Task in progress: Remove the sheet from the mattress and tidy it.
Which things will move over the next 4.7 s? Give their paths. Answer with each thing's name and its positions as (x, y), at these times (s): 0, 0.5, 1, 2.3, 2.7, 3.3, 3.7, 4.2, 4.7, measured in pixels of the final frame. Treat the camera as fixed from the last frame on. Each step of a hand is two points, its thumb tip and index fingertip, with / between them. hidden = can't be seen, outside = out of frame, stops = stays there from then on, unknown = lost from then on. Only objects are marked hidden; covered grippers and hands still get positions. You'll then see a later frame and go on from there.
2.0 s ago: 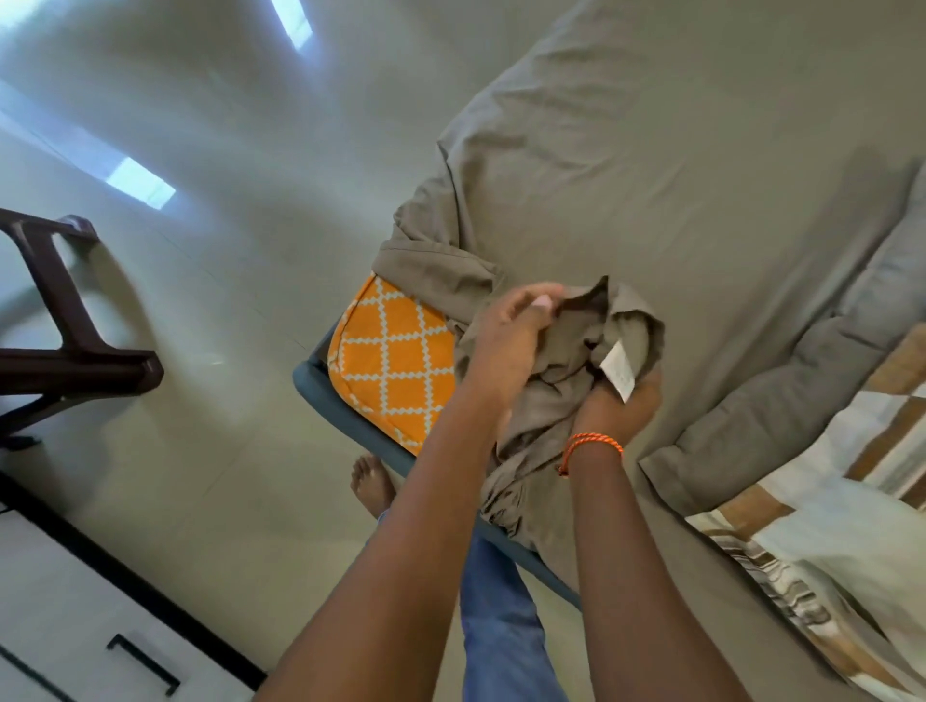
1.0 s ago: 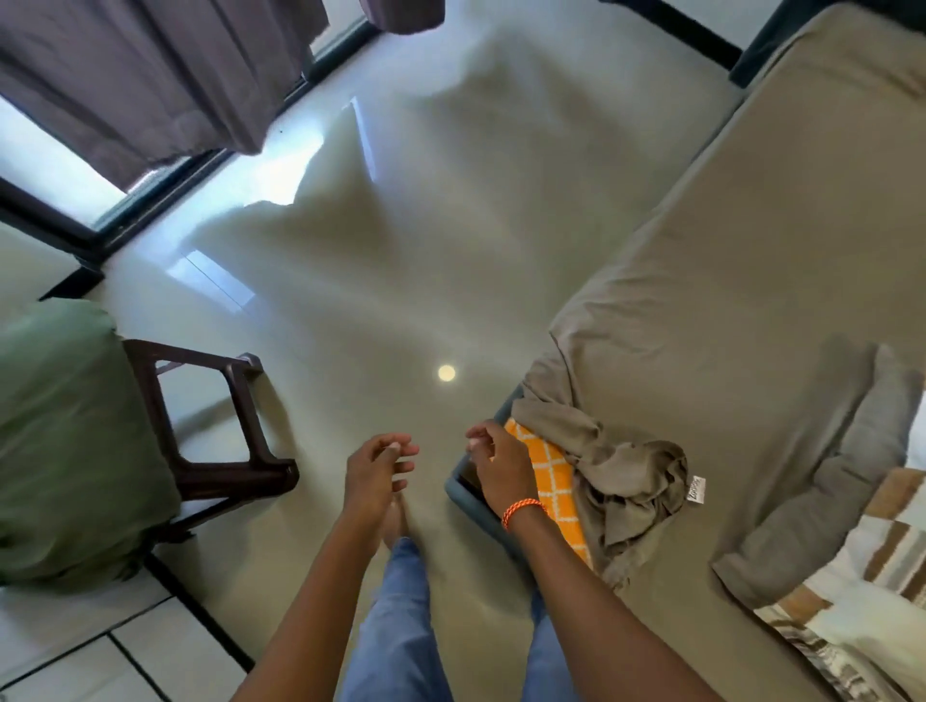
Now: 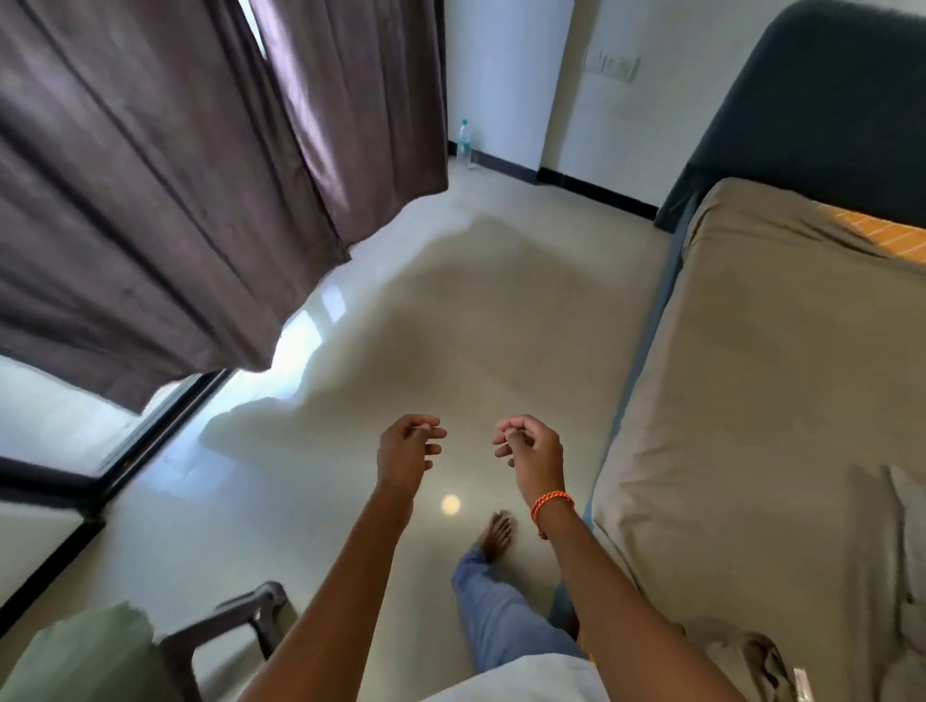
grey-brown bed sheet: (774, 434) (774, 434) (774, 434) (774, 434) (774, 434) (805, 217) (803, 223) (823, 236) (829, 242)
left hand: (423, 435)/(439, 427) (534, 259)/(548, 257) (617, 156)/(630, 157) (734, 123)/(748, 124) (730, 171)/(739, 174) (734, 178)/(735, 180) (736, 182)/(736, 180) (786, 212)/(783, 217) (735, 201)/(733, 193)
right hand: (514, 435)/(499, 434) (600, 268)/(590, 263) (665, 169)/(656, 164) (769, 138)/(765, 130) (743, 180)/(739, 180) (742, 189)/(743, 187) (746, 185)/(749, 182) (794, 216)/(791, 225) (786, 219)/(798, 216)

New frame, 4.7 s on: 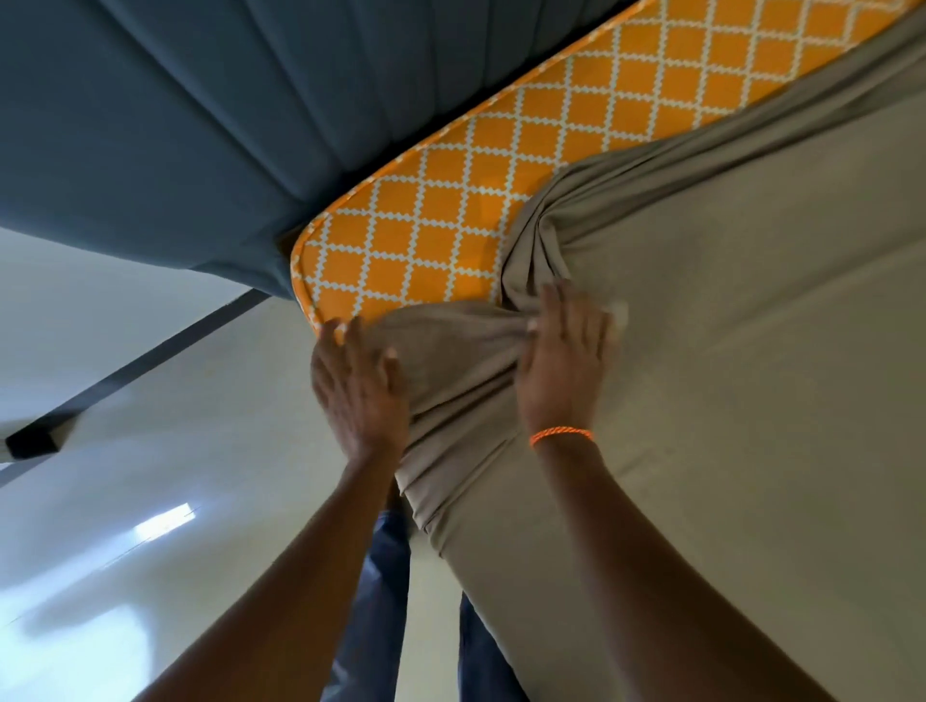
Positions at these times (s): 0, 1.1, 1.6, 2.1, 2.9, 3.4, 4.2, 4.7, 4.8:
grey-brown bed sheet: (709, 376) (754, 393) (782, 432) outside (819, 440) stops
left hand: (386, 354)/(355, 327) (422, 370)/(424, 383) (476, 323)/(503, 337) (868, 141)/(773, 121) outside unknown
right hand: (538, 332)/(548, 289) (598, 342)/(620, 297) unknown

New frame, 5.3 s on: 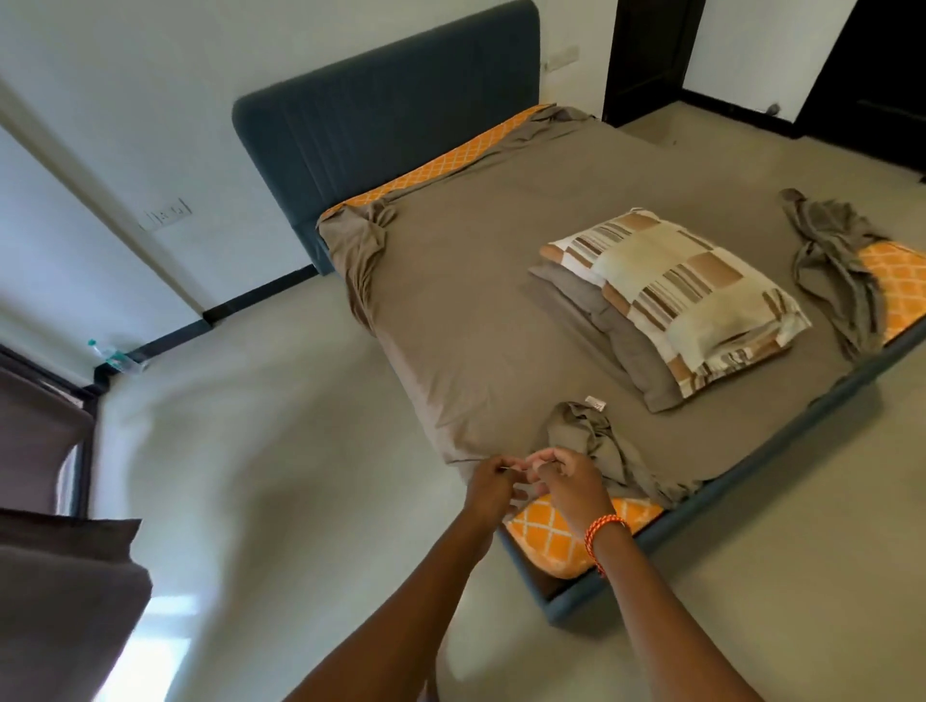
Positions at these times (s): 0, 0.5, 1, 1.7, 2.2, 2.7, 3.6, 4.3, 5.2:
grey-brown bed sheet: (514, 297) (514, 297) (514, 297) (514, 297) (514, 297) (514, 297) (514, 297) (514, 297) (559, 156)
left hand: (515, 482)/(525, 477) (643, 413)/(656, 407) (733, 324)/(739, 319) outside outside outside (789, 56)/(790, 52) (640, 59)/(642, 59) (581, 138)/(568, 156)
right hand: (540, 469)/(527, 470) (667, 392)/(659, 393) (792, 277)/(788, 280) outside outside outside (784, 32)/(785, 33) (633, 50)/(633, 50) (542, 141)/(532, 142)

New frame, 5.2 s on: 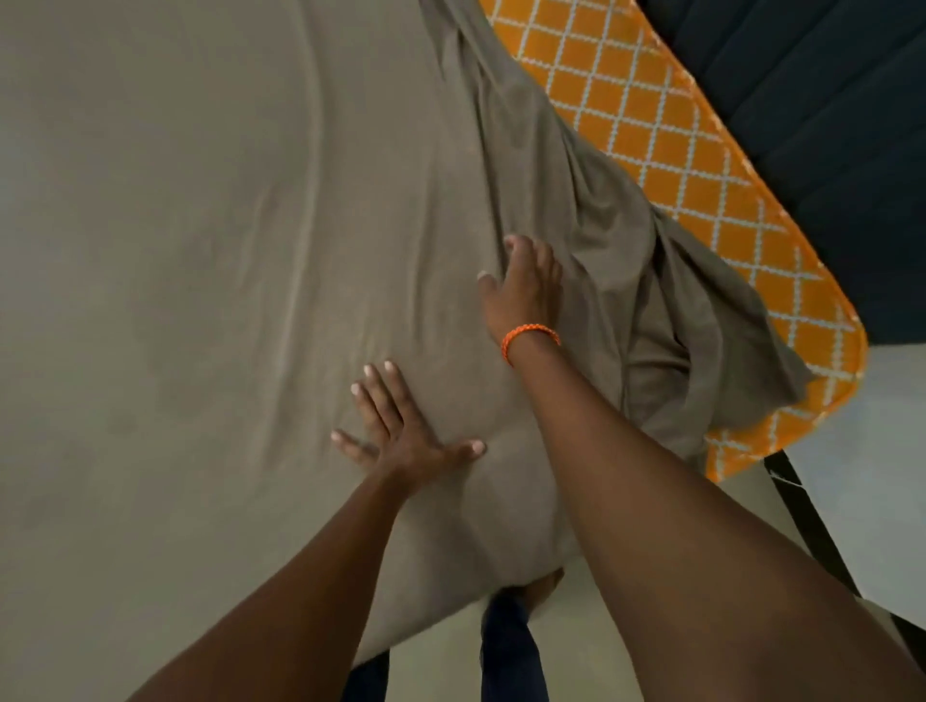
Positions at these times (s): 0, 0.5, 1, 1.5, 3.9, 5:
grey-brown bed sheet: (347, 318) (316, 305) (215, 353) (133, 355) (3, 435) (34, 511)
left hand: (489, 444)/(383, 366) (430, 399)/(383, 361) (224, 312)/(191, 303) (216, 369)/(242, 377) (0, 373)/outside (77, 358)/(96, 339)
right hand: (486, 278)/(510, 246) (429, 292)/(432, 297) unknown

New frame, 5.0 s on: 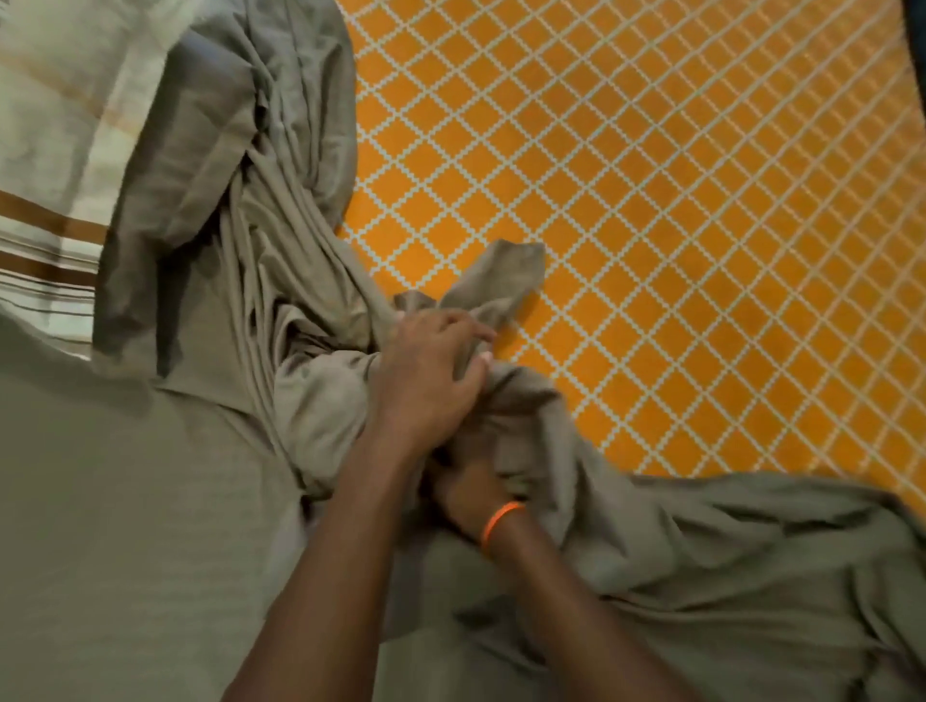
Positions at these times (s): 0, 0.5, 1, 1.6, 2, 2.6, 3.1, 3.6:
grey-brown bed sheet: (347, 463) (485, 543) (451, 579) (147, 550) (123, 480) (111, 433) (62, 443) outside
cream and brown patterned pillow: (58, 145) (58, 145) (58, 145) (58, 145) (58, 145) (58, 145) (58, 145) outside
left hand: (487, 355)/(492, 339) (615, 522)/(575, 534) (582, 470)/(584, 457) (267, 439)/(257, 449) (231, 370)/(255, 372) (234, 374)/(246, 391) (221, 369)/(243, 385) outside
right hand: (424, 445)/(416, 431) (732, 477)/(724, 450) (719, 537)/(716, 527) (344, 400)/(349, 350) (214, 356)/(209, 347) (229, 354)/(215, 346) (225, 361)/(216, 344) outside/(102, 119)

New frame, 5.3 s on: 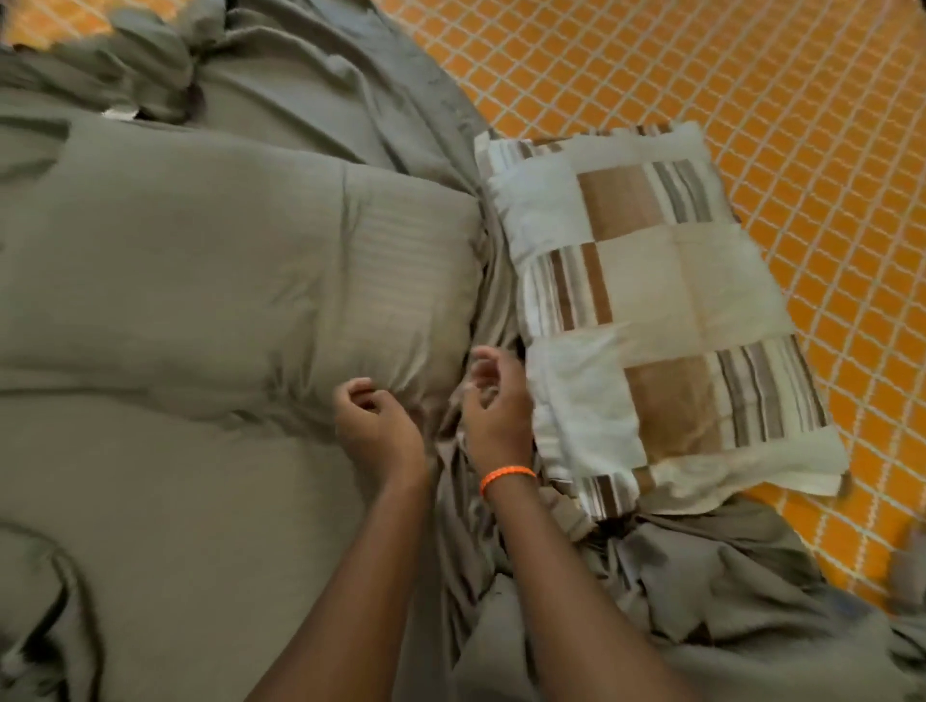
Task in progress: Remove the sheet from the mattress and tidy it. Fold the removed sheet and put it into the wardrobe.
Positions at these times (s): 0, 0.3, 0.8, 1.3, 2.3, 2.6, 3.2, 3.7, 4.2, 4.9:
grey-brown bed sheet: (333, 492) (333, 492) (333, 492) (333, 492) (344, 353) (299, 360) (133, 354) (82, 387) (40, 402) (55, 432)
plain grey-brown pillow: (246, 275) (221, 265) (217, 237) (436, 207) (686, 292) stops
left hand: (380, 397)/(371, 384) (296, 315)/(279, 371) (224, 239)/(214, 224) (460, 189)/(428, 165) (505, 411)/(437, 349) (453, 403)/(464, 365) (258, 375)/(276, 377) (167, 352)/(157, 329) (164, 377)/(167, 374) (163, 354)/(164, 344)
right hand: (476, 375)/(476, 339) (403, 339)/(461, 347) (373, 276)/(374, 278) (577, 271)/(580, 261) (650, 420)/(688, 405) (467, 364)/(473, 345) (337, 400)/(328, 420) (293, 312)/(295, 307) (142, 273)/(216, 262) (299, 377)/(304, 385)

